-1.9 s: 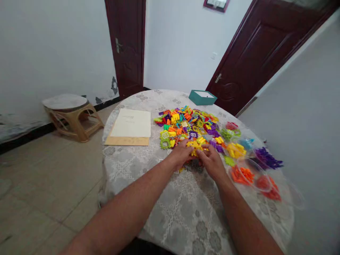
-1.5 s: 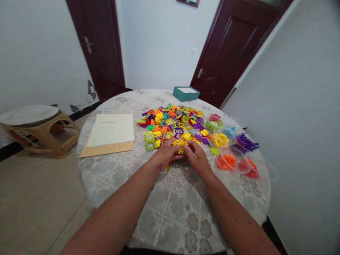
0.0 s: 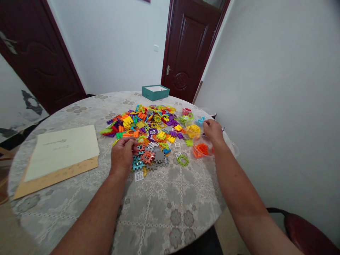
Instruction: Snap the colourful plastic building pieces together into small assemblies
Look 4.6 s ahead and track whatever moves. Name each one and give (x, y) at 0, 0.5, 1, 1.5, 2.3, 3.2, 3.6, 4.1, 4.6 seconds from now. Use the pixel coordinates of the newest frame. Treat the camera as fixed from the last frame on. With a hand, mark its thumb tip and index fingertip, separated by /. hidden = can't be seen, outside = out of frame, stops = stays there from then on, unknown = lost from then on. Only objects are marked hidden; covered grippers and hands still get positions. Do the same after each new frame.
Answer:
small yellow building piece: (171, 140) (171, 140) (171, 140) (172, 141) (197, 123) hidden hidden hidden hidden
yellow ridged block: (161, 135) (161, 135) (161, 135) (161, 135) (161, 135) (161, 135) (161, 135) (161, 135) (167, 142)
left hand: (134, 141)/(135, 140) (140, 143)/(141, 141) (140, 143)/(141, 142) (139, 143)/(140, 141) (124, 141)/(124, 137) (109, 144)/(108, 140) (111, 143)/(111, 140) (113, 143)/(112, 140) (116, 142)/(114, 140)
right hand: (205, 123)/(203, 124) (167, 157)/(162, 155) (173, 147)/(172, 139) (172, 143)/(172, 137) (199, 125)/(197, 121) (174, 133)/(176, 129) (172, 133)/(173, 129) (169, 141)/(169, 139) (165, 145)/(165, 139)

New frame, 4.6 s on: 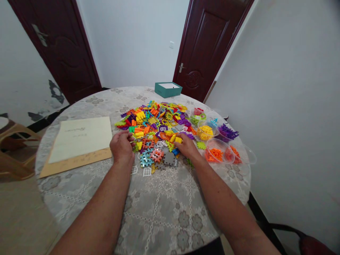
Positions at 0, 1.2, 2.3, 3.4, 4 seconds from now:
yellow ridged block: (177, 140) (201, 126) (207, 130) stops
lime green gear piece: hidden hidden hidden (160, 136) (153, 134)
left hand: (129, 135)/(128, 132) (132, 136)/(129, 131) (131, 134)/(131, 130) (160, 139)/(155, 134) (151, 135)/(148, 131)
right hand: (176, 143)/(176, 137) (201, 128)/(202, 122) (177, 135)/(176, 136) (165, 141)/(160, 136) (173, 137)/(170, 131)

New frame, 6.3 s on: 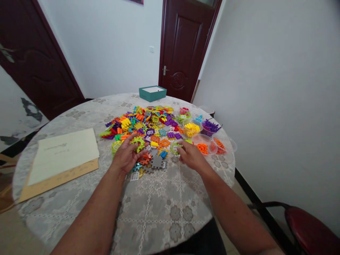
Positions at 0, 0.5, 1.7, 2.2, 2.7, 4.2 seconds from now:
lime green gear piece: (138, 144) (140, 145) (132, 143) stops
green toothed ring: (176, 148) (151, 141) hidden hidden hidden hidden
grey toothed plate: (157, 161) hidden (166, 152) (171, 146) (173, 140) (165, 145)
left hand: (141, 144)/(137, 134) (135, 141)/(139, 134) (131, 144)/(127, 135) (132, 144)/(128, 135) (133, 144)/(129, 135) (135, 143)/(132, 135)
right hand: (178, 148)/(176, 147) (153, 140)/(150, 137) (167, 160)/(158, 152) (171, 152)/(167, 146) (169, 145)/(168, 140) (164, 144)/(164, 145)

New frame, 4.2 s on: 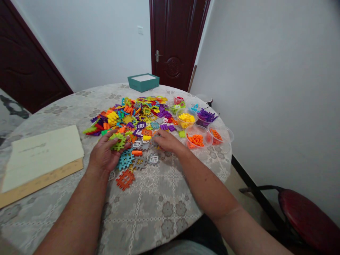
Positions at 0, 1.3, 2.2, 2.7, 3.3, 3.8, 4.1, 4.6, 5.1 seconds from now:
lime green gear piece: (118, 141) (123, 141) (124, 139) (127, 139) (138, 144) (139, 141) (148, 130) (181, 99) (178, 107)
left hand: (121, 140)/(118, 131) (125, 141)/(123, 131) (126, 140)/(124, 131) (129, 141)/(127, 131) (136, 147)/(137, 135) (138, 145)/(137, 132) (133, 140)/(134, 133) (125, 138)/(125, 134) (120, 137)/(120, 135)
right hand: (156, 138)/(156, 140) (161, 135)/(159, 136) (162, 134)/(161, 133) (157, 131)/(156, 130) (139, 144)/(139, 137) (142, 140)/(142, 136) (152, 129)/(151, 124) (182, 100)/(183, 97) (184, 96)/(182, 93)

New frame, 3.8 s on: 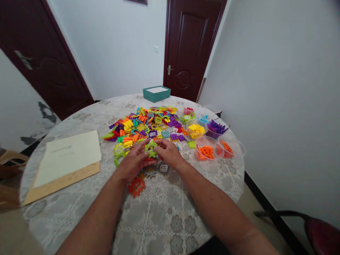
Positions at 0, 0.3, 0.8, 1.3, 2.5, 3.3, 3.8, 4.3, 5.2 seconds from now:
lime green gear piece: (151, 149) (159, 139) (191, 110) (188, 118) stops
purple ridged block: (177, 137) (177, 137) (177, 137) (177, 137) (177, 137) (177, 137) (177, 137) (173, 137) (165, 136)
left hand: (151, 153)/(150, 140) (147, 147)/(147, 141) (140, 145)/(139, 142) (136, 145)/(134, 142) (135, 145)/(135, 143) (132, 146)/(132, 143) (132, 146)/(132, 143) (133, 146)/(133, 144) (144, 146)/(142, 140)
right hand: (154, 148)/(154, 144) (165, 138)/(164, 134) (193, 111)/(193, 108) (195, 108)/(193, 105) (168, 148)/(170, 148) (181, 141)/(178, 137) (179, 138)/(180, 139) (172, 137)/(172, 138) (166, 137)/(167, 134)

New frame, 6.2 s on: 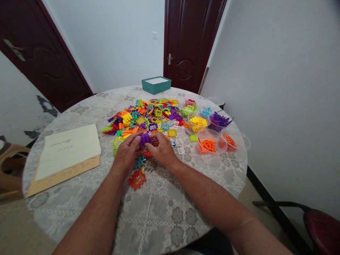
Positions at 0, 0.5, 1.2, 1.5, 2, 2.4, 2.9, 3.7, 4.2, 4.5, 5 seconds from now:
purple ridged block: (145, 140) (144, 141) (134, 139) (135, 140) (136, 140) (136, 141) (136, 140) (138, 138) (139, 138) (142, 139) (144, 141)
grey toothed plate: (165, 149) (165, 149) (165, 149) (165, 149) (165, 149) (165, 149) (165, 149) (165, 149) (163, 156) (163, 154) (162, 153)
small lime green square piece: (193, 137) (193, 137) (193, 137) (193, 137) (193, 137) (193, 137) (183, 139) (168, 140) stops
left hand: (141, 137)/(142, 133) (140, 138)/(143, 135) (129, 136)/(133, 136) (131, 136)/(134, 137) (132, 136)/(137, 137) (133, 137)/(137, 137) (133, 139)/(136, 136) (135, 140)/(135, 135) (137, 139)/(138, 134) (137, 141)/(141, 136) (145, 147)/(145, 134)
right hand: (147, 145)/(149, 140) (144, 149)/(142, 137) (177, 135)/(175, 130) (174, 134)/(174, 130) (180, 138)/(182, 135) (167, 135)/(167, 130) (170, 138)/(169, 134) (172, 138)/(167, 136) (166, 161)/(166, 147) (169, 152)/(167, 148) (167, 153)/(165, 147)

